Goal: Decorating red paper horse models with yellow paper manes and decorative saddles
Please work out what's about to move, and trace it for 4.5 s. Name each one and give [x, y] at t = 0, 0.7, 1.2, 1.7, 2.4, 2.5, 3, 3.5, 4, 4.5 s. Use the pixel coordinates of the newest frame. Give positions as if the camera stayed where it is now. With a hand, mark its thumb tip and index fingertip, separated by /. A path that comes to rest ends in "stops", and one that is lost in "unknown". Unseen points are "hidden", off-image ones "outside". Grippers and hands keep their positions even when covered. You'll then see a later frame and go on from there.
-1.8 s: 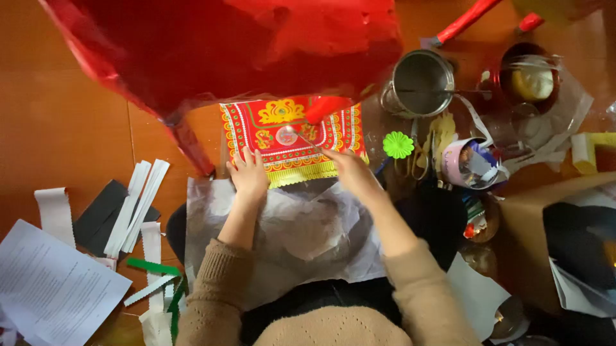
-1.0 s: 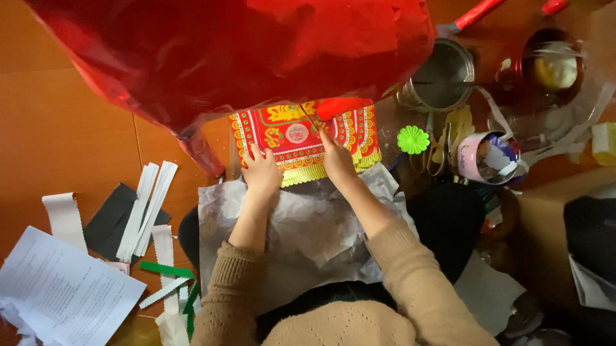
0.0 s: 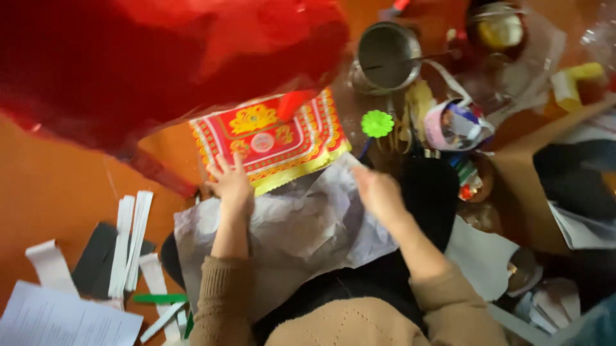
pale yellow paper cutout: [420, 104] [420, 104] [420, 104] [420, 104] [420, 104] [420, 104] [439, 106] [441, 102] [317, 173] [282, 167]
pale yellow paper cutout: hidden hidden hidden hidden hidden hidden hidden [438, 106] [321, 179] [348, 151]
left hand: [240, 180]/[237, 155] [258, 166]/[249, 149] [263, 162]/[256, 152] [263, 162]/[258, 153] [273, 153]/[269, 143] [278, 152]/[274, 142] [271, 157]/[269, 150] [270, 152]/[267, 147] [297, 177]/[302, 165] [283, 169]/[279, 165]
right hand: [356, 174]/[358, 176] [436, 125]/[440, 130] [449, 121]/[449, 120] [435, 120]/[437, 116] [453, 119]/[457, 117] [448, 117]/[450, 115] [436, 110]/[441, 112] [447, 104]/[447, 105] [319, 168]/[323, 168] [351, 150]/[354, 144]

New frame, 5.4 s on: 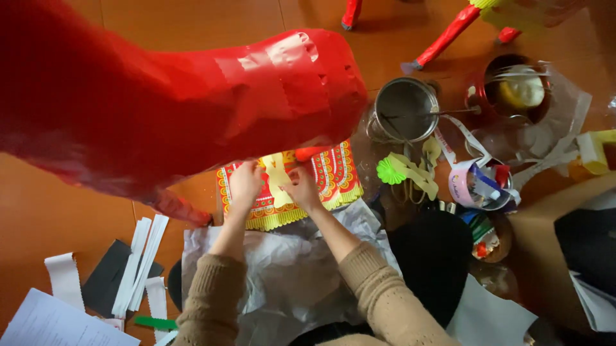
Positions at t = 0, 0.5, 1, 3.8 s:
red and yellow paper saddle panel: [274, 187] [274, 187] [274, 187] [273, 292]
pale yellow paper cutout: [277, 179] [286, 185] [291, 192] [290, 308]
left hand: [263, 170]/[260, 167] [280, 179]/[282, 158] [286, 187]/[284, 158] [204, 334]/[193, 334]
right hand: [282, 187]/[288, 175] [286, 185]/[294, 178] [287, 230]/[286, 217] [372, 244]/[363, 236]

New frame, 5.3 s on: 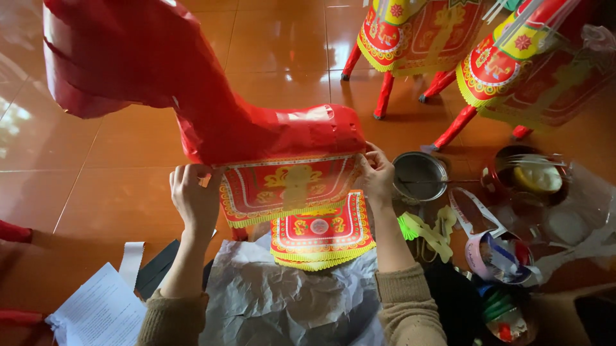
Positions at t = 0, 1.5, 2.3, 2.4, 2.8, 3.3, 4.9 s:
red and yellow paper saddle panel: [292, 187] [317, 184] [299, 186] [288, 183] stops
long white paper strips: hidden hidden hidden hidden hidden [189, 243] [195, 269]
left hand: [221, 169]/[208, 173] [317, 127]/[305, 122] [320, 131]/[317, 99] [315, 130]/[317, 95] [204, 180]/[170, 169] [226, 165]/[163, 126] [205, 235]/[203, 237]
right hand: [355, 154]/[359, 158] [366, 152]/[370, 156] [376, 226]/[374, 221] [370, 258]/[368, 252] stops

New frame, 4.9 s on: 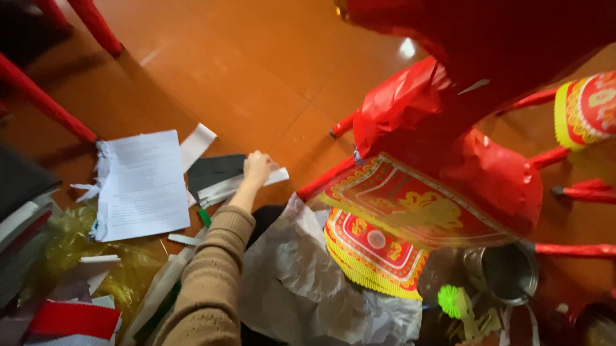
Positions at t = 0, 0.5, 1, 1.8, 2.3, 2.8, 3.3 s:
long white paper strips: [245, 185] [271, 140] [401, 123] [433, 89] [422, 74] [406, 67] [403, 78]
left hand: [273, 163]/[270, 164] [283, 123]/[284, 124] [473, 19]/[460, 25] outside [346, 101]/[364, 79] [344, 143]/[346, 132] [336, 134]/[339, 134]

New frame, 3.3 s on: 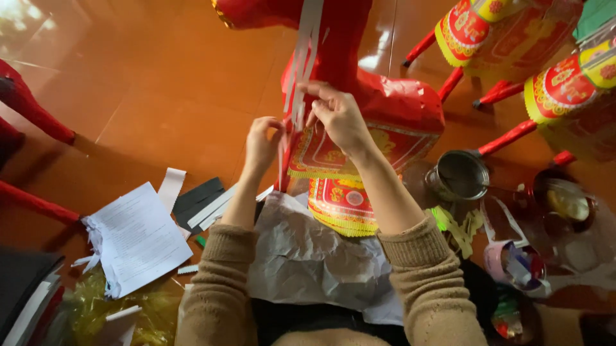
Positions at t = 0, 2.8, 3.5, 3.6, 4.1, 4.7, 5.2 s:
small paper eye cutout: hidden [502, 193] [447, 171] [453, 169] [413, 184] [344, 139] outside
left hand: [278, 130]/[279, 128] [290, 204]/[293, 204] [288, 200]/[286, 202] [289, 203]/[287, 205] [393, 197]/[405, 194] [330, 140]/[322, 140] outside
right hand: [312, 104]/[298, 86] [514, 194]/[518, 198] [444, 170]/[448, 176] [459, 172]/[462, 170] [428, 184]/[422, 176] [356, 146]/[360, 141] outside

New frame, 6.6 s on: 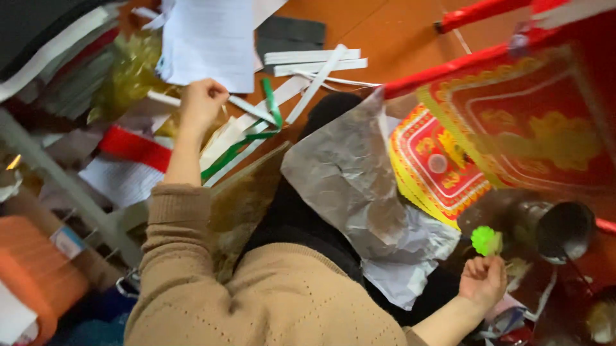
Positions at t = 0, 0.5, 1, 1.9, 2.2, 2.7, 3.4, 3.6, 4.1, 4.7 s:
thin glue brush: hidden hidden hidden hidden hidden hidden hidden hidden [491, 242] [479, 212]
golden yellow paper strip with white back: hidden hidden [352, 172] [458, 215] [512, 247] [491, 230] [463, 183] [459, 180] [451, 179] [454, 181]
left hand: [225, 95]/[227, 94] [218, 129]/[219, 137] [346, 184]/[341, 180] [173, 137]/[143, 125] [314, 167]/[340, 134] [439, 207]/[451, 202] [438, 192]/[438, 186] [432, 193]/[434, 184] [425, 185]/[429, 177] [424, 187]/[436, 179]
right hand: [495, 257]/[495, 267] [463, 238]/[461, 238] [353, 186]/[360, 174] [484, 224]/[492, 218] [510, 247]/[509, 245] [526, 237]/[524, 235] [555, 255]/[561, 246] [526, 232]/[537, 233] [492, 254]/[499, 239] [466, 237]/[470, 223]

